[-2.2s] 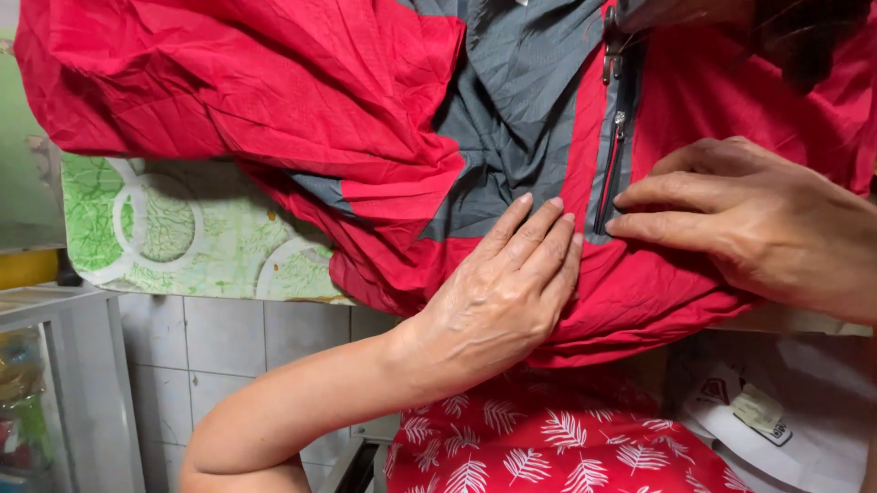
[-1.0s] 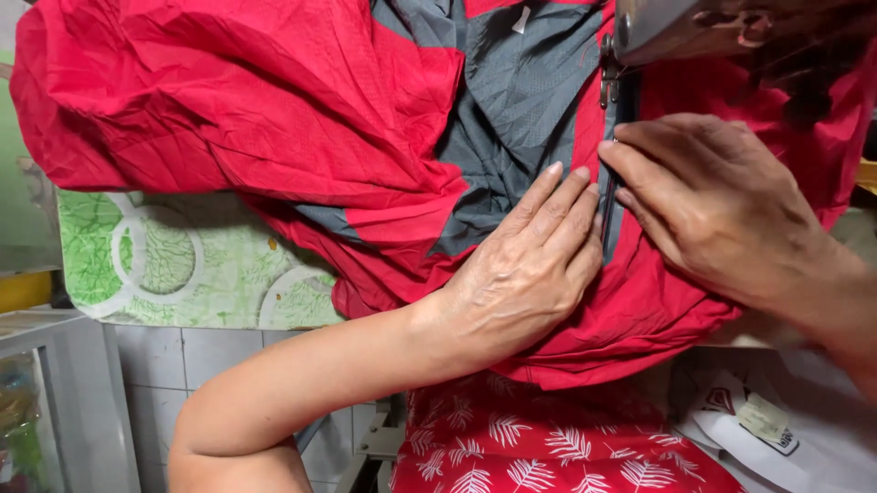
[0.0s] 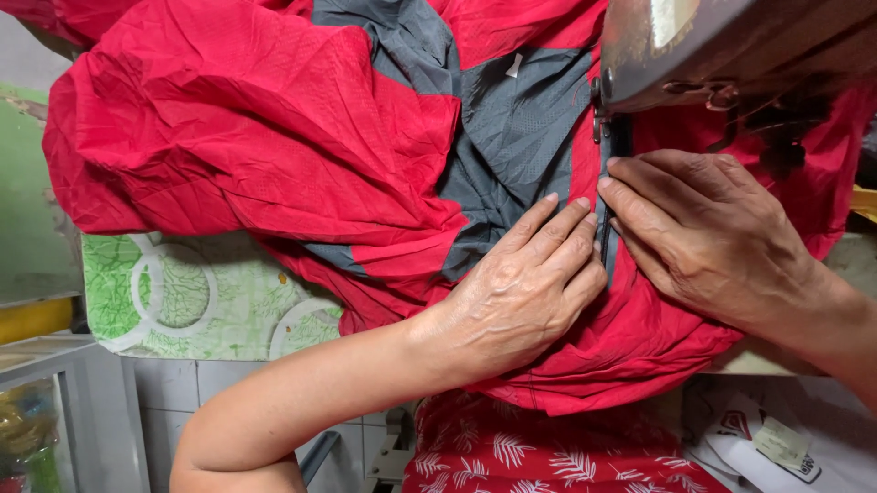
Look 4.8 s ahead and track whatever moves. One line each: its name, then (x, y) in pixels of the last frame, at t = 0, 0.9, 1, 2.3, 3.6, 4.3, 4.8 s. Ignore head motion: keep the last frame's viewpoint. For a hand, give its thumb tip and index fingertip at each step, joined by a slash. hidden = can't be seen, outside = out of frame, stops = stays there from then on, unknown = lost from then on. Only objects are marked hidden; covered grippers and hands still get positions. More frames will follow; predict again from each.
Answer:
left hand: (583, 281)/(597, 255) (587, 273)/(600, 245) (586, 273)/(600, 246) (579, 271)/(598, 241) (572, 275)/(604, 239) (581, 271)/(596, 237) (580, 268)/(595, 246)
right hand: (615, 215)/(605, 184) (618, 194)/(603, 165) (621, 194)/(603, 164) (628, 199)/(609, 168) (634, 209)/(604, 166) (634, 205)/(611, 170) (629, 202)/(612, 169)

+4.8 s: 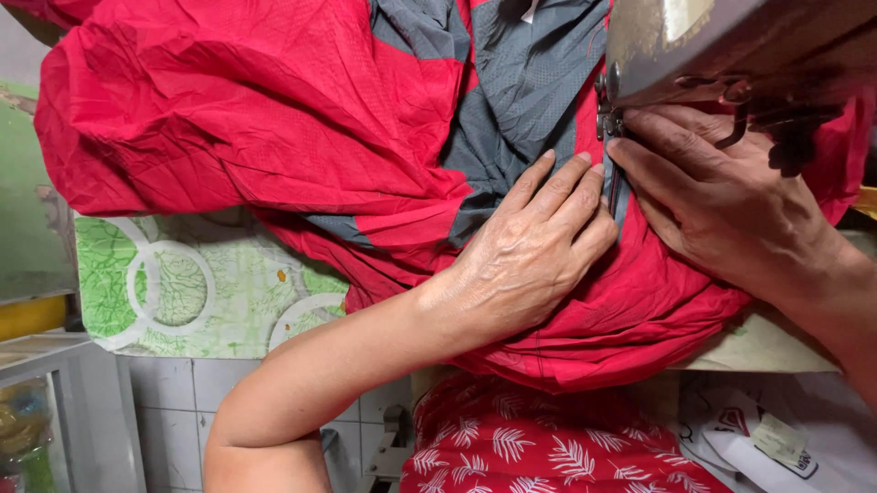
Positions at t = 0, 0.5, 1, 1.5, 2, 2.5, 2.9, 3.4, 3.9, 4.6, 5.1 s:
red and gray jacket: (443, 160) (443, 158) (443, 156) (443, 155) (447, 151) stops
left hand: (586, 241)/(601, 219) (585, 233)/(601, 213) (595, 227)/(605, 203) (593, 221)/(606, 197) (592, 217)/(612, 190) (586, 222)/(609, 166) (587, 223)/(605, 182) (589, 215)/(606, 176) (605, 231)/(604, 165) (607, 243)/(599, 213) (614, 254)/(605, 204)
right hand: (635, 176)/(618, 141) (640, 164)/(618, 134) (636, 155)/(621, 122) (636, 144)/(620, 119) (645, 137)/(625, 106) (648, 175)/(613, 146) (649, 182)/(615, 145) (650, 174)/(618, 143) (697, 196)/(617, 158) (704, 208)/(630, 191) (693, 222)/(635, 208)

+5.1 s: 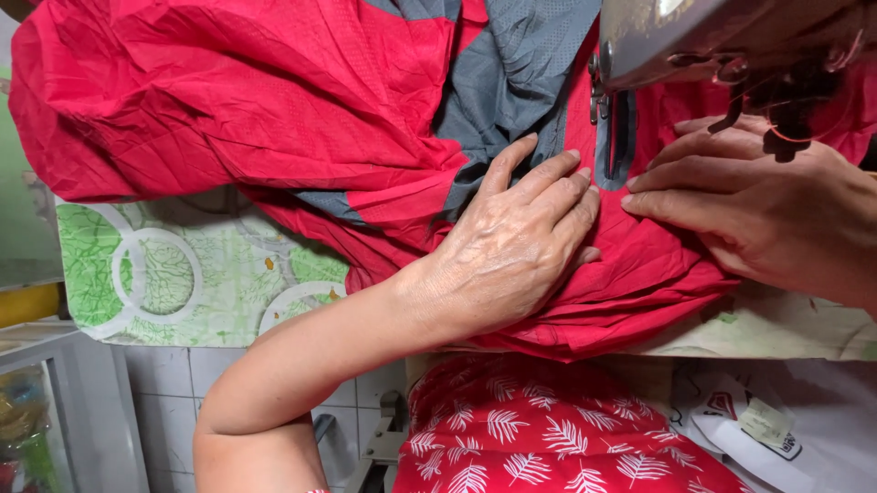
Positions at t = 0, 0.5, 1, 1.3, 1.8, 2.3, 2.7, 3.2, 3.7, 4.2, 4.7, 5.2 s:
red and gray jacket: (438, 134) (439, 134) (440, 133) (439, 131) (439, 125) (437, 115) (437, 113) (437, 113) (437, 107) stops
left hand: (603, 243)/(596, 193) (587, 239)/(591, 201) (573, 216)/(590, 191) (577, 210)/(590, 184) (584, 201)/(591, 169) (567, 191)/(589, 158) (570, 187)/(591, 155) (573, 185)/(590, 157) (571, 180)/(593, 145) (578, 175)/(585, 155) (584, 180)/(586, 140) (581, 182)/(585, 133)
right hand: (681, 212)/(625, 197) (640, 209)/(604, 158) (647, 197)/(607, 161) (636, 189)/(609, 149) (639, 177)/(609, 135) (643, 164)/(612, 126) (641, 181)/(607, 145) (637, 181)/(605, 138) (636, 170)/(607, 130) (637, 164)/(609, 128) (640, 147)/(610, 120) (653, 154)/(612, 122)

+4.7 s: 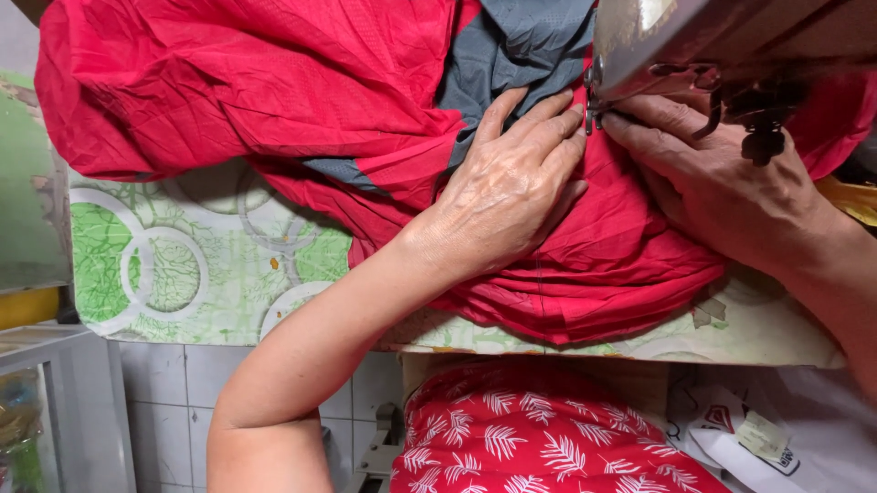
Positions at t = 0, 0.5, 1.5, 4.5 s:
left hand: (581, 176)/(583, 137) (580, 178)/(582, 130) (579, 167)/(595, 149) (576, 179)/(579, 159)
right hand: (636, 146)/(606, 119) (649, 153)/(608, 122) (648, 157)/(605, 141) outside/(839, 153)

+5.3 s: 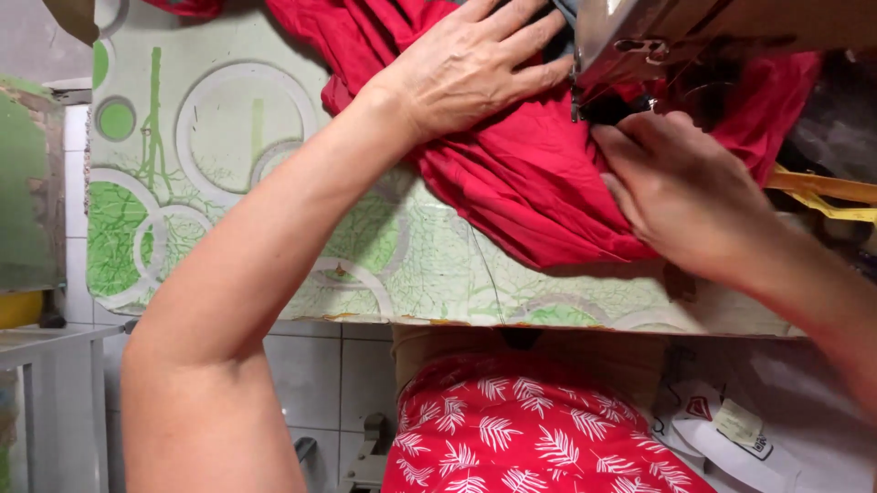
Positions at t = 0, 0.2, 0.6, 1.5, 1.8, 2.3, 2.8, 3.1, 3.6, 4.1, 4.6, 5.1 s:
red and gray jacket: (500, 82) (481, 80) (490, 86) (493, 79) (493, 79) (494, 74) (493, 75) (493, 71) stops
left hand: (535, 72)/(569, 56) (562, 115)/(546, 116) (589, 181)/(560, 161) (586, 181)/(574, 120) (584, 178)/(574, 113) (587, 171)/(569, 117) (588, 171)/(570, 113) (588, 166)/(572, 110) (586, 163)/(572, 101) stops
right hand: (611, 168)/(608, 139) (672, 145)/(636, 114) (640, 135)/(617, 117) (651, 148)/(607, 114) (646, 161)/(599, 114) (631, 162)/(595, 112) (629, 162)/(599, 109) (622, 158)/(589, 103) (638, 144)/(598, 97) (667, 142)/(608, 111) (650, 133)/(598, 101) (652, 153)/(598, 111)

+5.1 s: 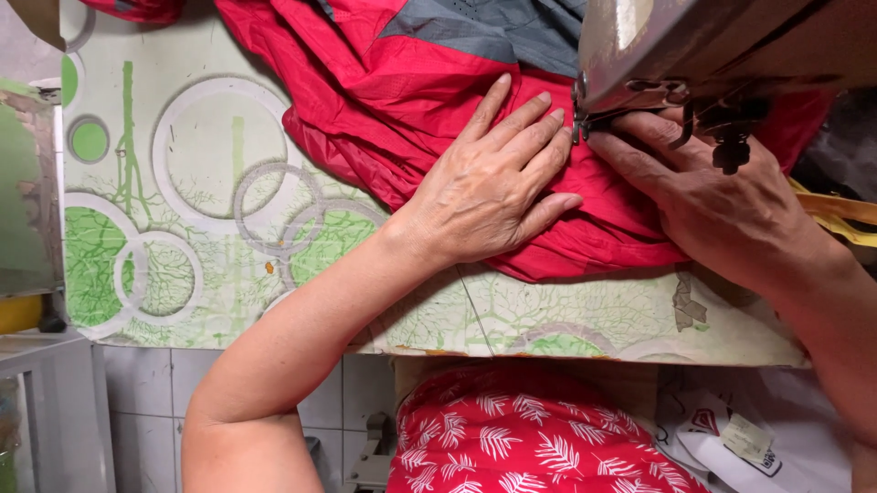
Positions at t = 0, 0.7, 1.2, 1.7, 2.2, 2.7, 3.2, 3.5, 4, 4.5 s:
left hand: (585, 198)/(574, 129) (597, 204)/(570, 156) (591, 208)/(576, 154) (592, 208)/(577, 153) (586, 187)/(565, 190) (576, 243)/(568, 185) (551, 161)/(570, 108) (557, 162)/(575, 106) (568, 215)/(590, 150) (573, 241)/(584, 168)
right hand: (659, 178)/(600, 132) (668, 177)/(606, 141) (667, 170)/(603, 135) (663, 165)/(601, 138) (602, 252)/(610, 163) (656, 203)/(638, 177) (687, 122)/(707, 126) (610, 195)/(708, 115) (704, 204)/(664, 172) (649, 170)/(615, 139)

